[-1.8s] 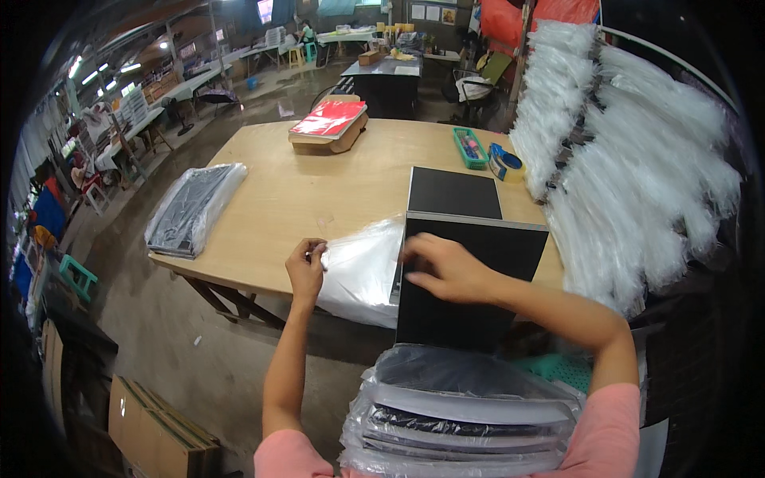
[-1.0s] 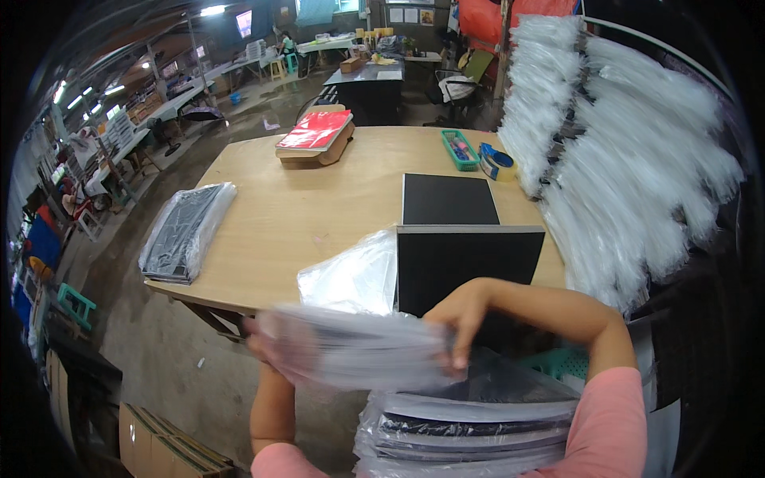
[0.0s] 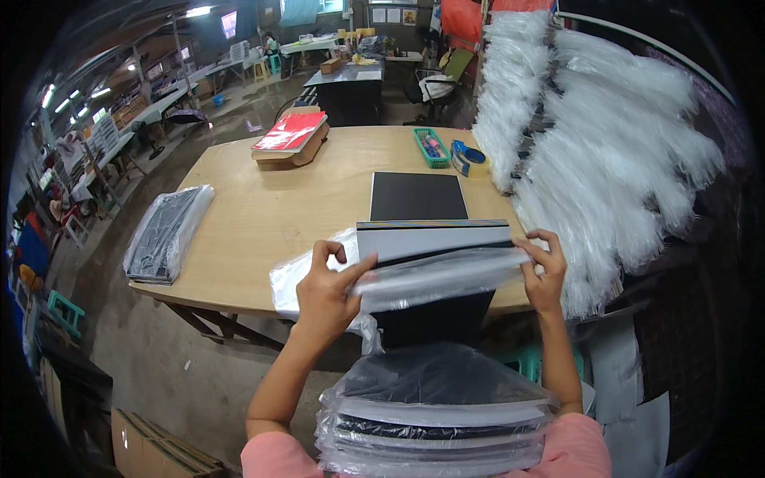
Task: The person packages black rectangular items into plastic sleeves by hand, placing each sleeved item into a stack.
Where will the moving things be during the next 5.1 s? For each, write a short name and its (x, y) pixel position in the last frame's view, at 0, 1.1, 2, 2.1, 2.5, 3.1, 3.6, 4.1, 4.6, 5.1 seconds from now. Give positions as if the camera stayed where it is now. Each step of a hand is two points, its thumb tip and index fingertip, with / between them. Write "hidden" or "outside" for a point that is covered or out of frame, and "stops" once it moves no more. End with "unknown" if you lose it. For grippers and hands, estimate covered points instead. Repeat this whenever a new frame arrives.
stack of plastic-sleeved boards: (436, 418) (436, 418) (437, 424) (438, 418) (451, 410) (482, 384) (469, 365) (461, 327) (457, 331) (432, 450)
clear plastic sleeve: (440, 277) (444, 314) (443, 369) (442, 366) (451, 358) hidden hidden hidden hidden hidden
black and white board: (433, 299) (448, 317) (443, 368) (442, 366) (451, 358) hidden hidden hidden hidden hidden
left hand: (356, 281)/(372, 256) (288, 318)/(283, 316) (300, 474)/(348, 363) (341, 473)/(347, 368) (371, 439)/(359, 377) (408, 397)/(354, 357) (407, 387)/(371, 352) (416, 355)/(406, 338) (411, 316)/(381, 283) (370, 403)/(378, 388)
right hand: (526, 258)/(520, 238) (477, 341)/(482, 329) (539, 393)/(521, 367) (547, 404)/(529, 380) (544, 416)/(537, 385) (509, 386)/(526, 344) (498, 376)/(515, 337) (497, 352)/(513, 316) (497, 352)/(506, 330) (473, 389)/(475, 379)

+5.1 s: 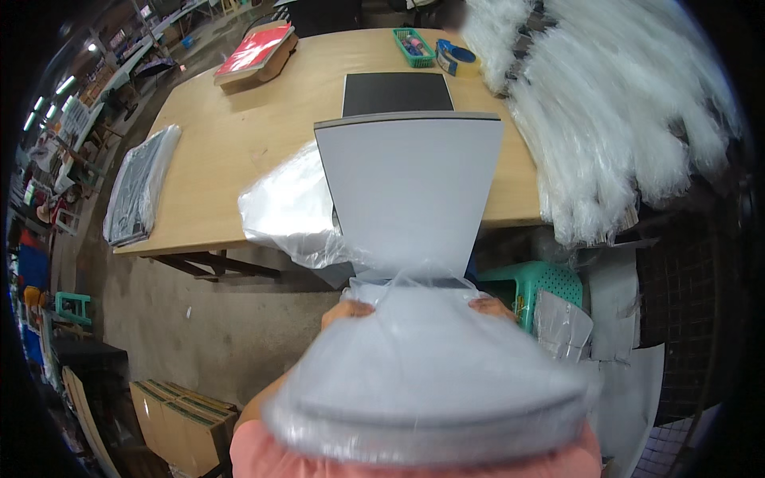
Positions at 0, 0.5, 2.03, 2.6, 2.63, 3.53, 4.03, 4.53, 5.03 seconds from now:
stack of plastic-sleeved boards: (424, 382) (426, 370) (405, 351) stops
clear plastic sleeve: hidden hidden (269, 235) (269, 246) (268, 253) (403, 256) (405, 206) (425, 316) (414, 317)
black and white board: (409, 197) (409, 197) (409, 197) (409, 197) (409, 197) (409, 197) (407, 235) (428, 312) (414, 317)
left hand: (359, 328)/(367, 311) (353, 303)/(353, 288) (256, 178)/(236, 155) (293, 204)/(313, 220) (285, 215)/(308, 229) (311, 247)/(329, 234) (319, 215)/(322, 217) (345, 273)/(348, 279) (248, 209)/(244, 205)
right hand: (468, 310)/(470, 298) (478, 304)/(478, 287) (272, 159)/(271, 153) (281, 180)/(289, 182) (291, 203)/(302, 206) (531, 249)/(524, 240) (524, 184)/(522, 172) (491, 287)/(488, 289) (469, 268)/(483, 260)

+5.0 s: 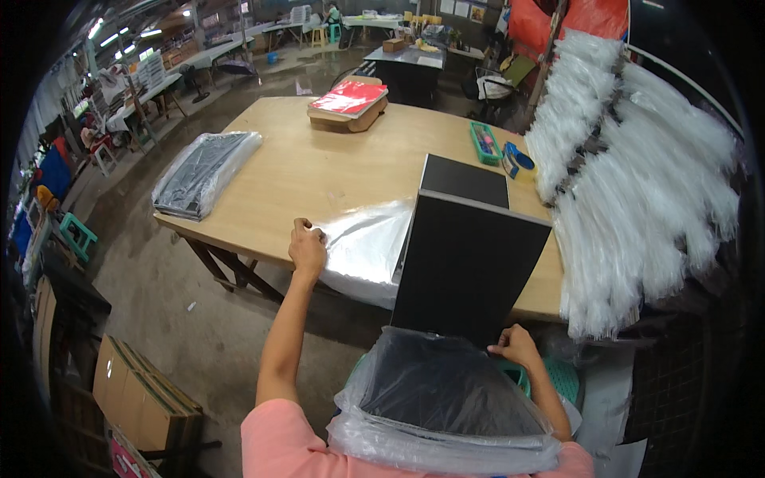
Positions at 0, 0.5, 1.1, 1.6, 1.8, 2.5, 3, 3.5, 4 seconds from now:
clear plastic sleeve: (362, 249) (362, 244) (349, 223) (351, 232) (345, 231) (354, 225) (353, 219) (354, 243) (443, 313)
left hand: (322, 237)/(320, 232) (329, 235)/(327, 228) (341, 245)/(337, 232) (324, 211)/(322, 216) (320, 207)/(318, 205) (352, 206)/(342, 178) (350, 245)/(345, 260) (345, 278)/(346, 289) (374, 323)/(397, 323)
right hand: (492, 350)/(505, 346) (371, 225)/(365, 215) (374, 212)/(370, 194) (359, 218)/(357, 208) (350, 216)/(352, 211) (367, 196)/(367, 195) (342, 234)/(347, 228) (350, 249)/(356, 257) (553, 366)/(505, 384)

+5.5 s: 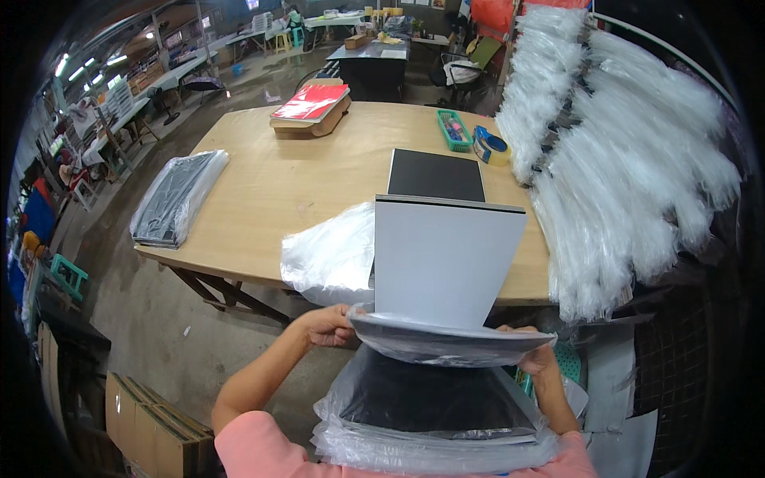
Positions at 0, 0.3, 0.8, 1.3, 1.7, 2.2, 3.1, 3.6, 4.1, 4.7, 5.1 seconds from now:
clear plastic sleeve: (448, 341) (428, 387) (424, 388) (424, 388) (424, 388) (424, 388) (424, 388) hidden hidden hidden hidden
black and white board: (448, 341) (428, 386) (424, 388) (424, 388) (424, 388) (424, 388) (424, 388) hidden hidden hidden hidden
clear plastic sleeve: hidden hidden (331, 260) (331, 257) (333, 338) (416, 328) (441, 338) (437, 388) (428, 383) stops
black and white board: (445, 261) (445, 261) (445, 261) (445, 261) (445, 261) (445, 261) (441, 338) (437, 388) (428, 383) stops
clear plastic sleeve: hidden hidden hidden hidden hidden hidden hidden hidden (337, 254) (327, 258) (344, 327)
left hand: (360, 320)/(367, 323) (359, 336)/(359, 339) (302, 264)/(296, 255) (304, 225)/(307, 228) (290, 328)/(306, 333) (336, 303)/(358, 294) (363, 314)/(368, 323) (336, 299)/(336, 294) (297, 232)/(293, 228) (315, 238)/(304, 213) (308, 321)/(326, 324)
right hand: (526, 339)/(509, 344) (482, 355)/(480, 355) (476, 347)/(483, 334) (322, 227)/(322, 224) (377, 346)/(382, 347) (535, 339)/(518, 331) (512, 346)/(507, 346) (478, 345)/(481, 346) (453, 320)/(458, 308) (326, 219)/(327, 216) (369, 329)/(374, 332)

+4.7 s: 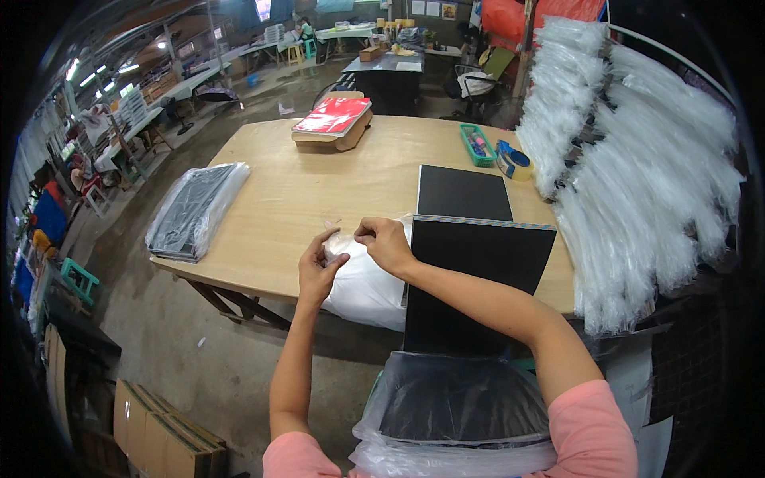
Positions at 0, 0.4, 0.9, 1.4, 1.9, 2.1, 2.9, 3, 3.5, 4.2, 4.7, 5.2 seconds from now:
clear plastic sleeve: (365, 277) (385, 349) (449, 360) (495, 273) (489, 337) (474, 366) (464, 396) stops
black and white board: (476, 281) (476, 281) (476, 281) (478, 295) (482, 340) (470, 366) (464, 396) stops
clear plastic sleeve: hidden hidden hidden hidden hidden hidden (370, 280) (372, 279) (367, 283) (360, 284) (520, 358) (574, 314)
left hand: (350, 256)/(339, 231) (350, 343)/(365, 345) (337, 280)/(362, 309) (415, 263)/(430, 233) (405, 319)/(410, 330) (401, 340)/(403, 348) (328, 277)/(322, 270) (337, 272)/(325, 263) (337, 267)/(325, 245) (365, 273)/(369, 279) (389, 371)/(403, 382) (422, 285)/(420, 262)
right hand: (362, 237)/(362, 234) (411, 350)/(414, 353) (566, 403)/(544, 410) (569, 263)/(566, 253) (566, 333)/(559, 336) (527, 365)/(523, 365) (515, 341)/(525, 333) (493, 329)/(499, 316) (359, 270)/(356, 250) (357, 239)/(359, 237) (552, 353)/(534, 358) (569, 307)/(568, 301)

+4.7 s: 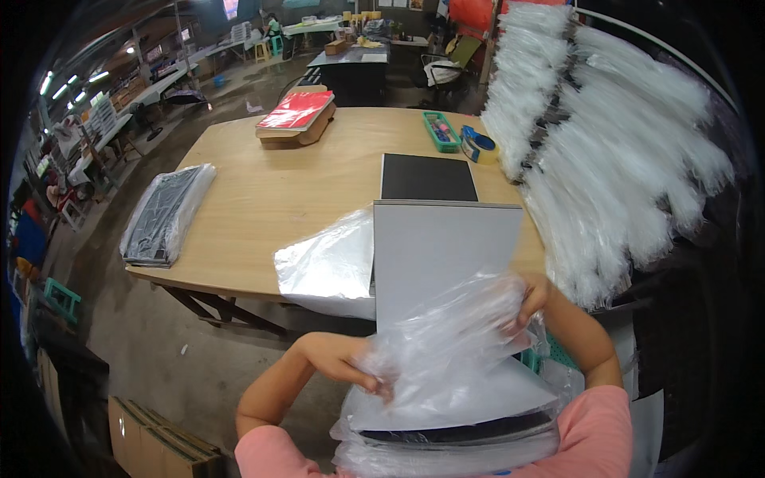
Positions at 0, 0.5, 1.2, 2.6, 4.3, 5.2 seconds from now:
clear plastic sleeve: (448, 335) (488, 287) (462, 329) (452, 395) stops
black and white board: (445, 257) (445, 257) (450, 334) (452, 395) stops
clear plastic sleeve: hidden hidden hidden (333, 266) (419, 343) (452, 276)
black and white board: hidden hidden (445, 262) (445, 262) (445, 262) (448, 296)
left hand: (353, 359)/(370, 371) (383, 272)/(379, 249) (362, 315)/(369, 323) (293, 254)/(289, 251) (298, 302)/(346, 320) (363, 278)/(368, 275)
right hand: (521, 332)/(502, 339) (538, 286)/(536, 279) (521, 328)/(517, 331) (376, 288)/(368, 270) (533, 355)/(514, 368) (541, 262)/(537, 247)

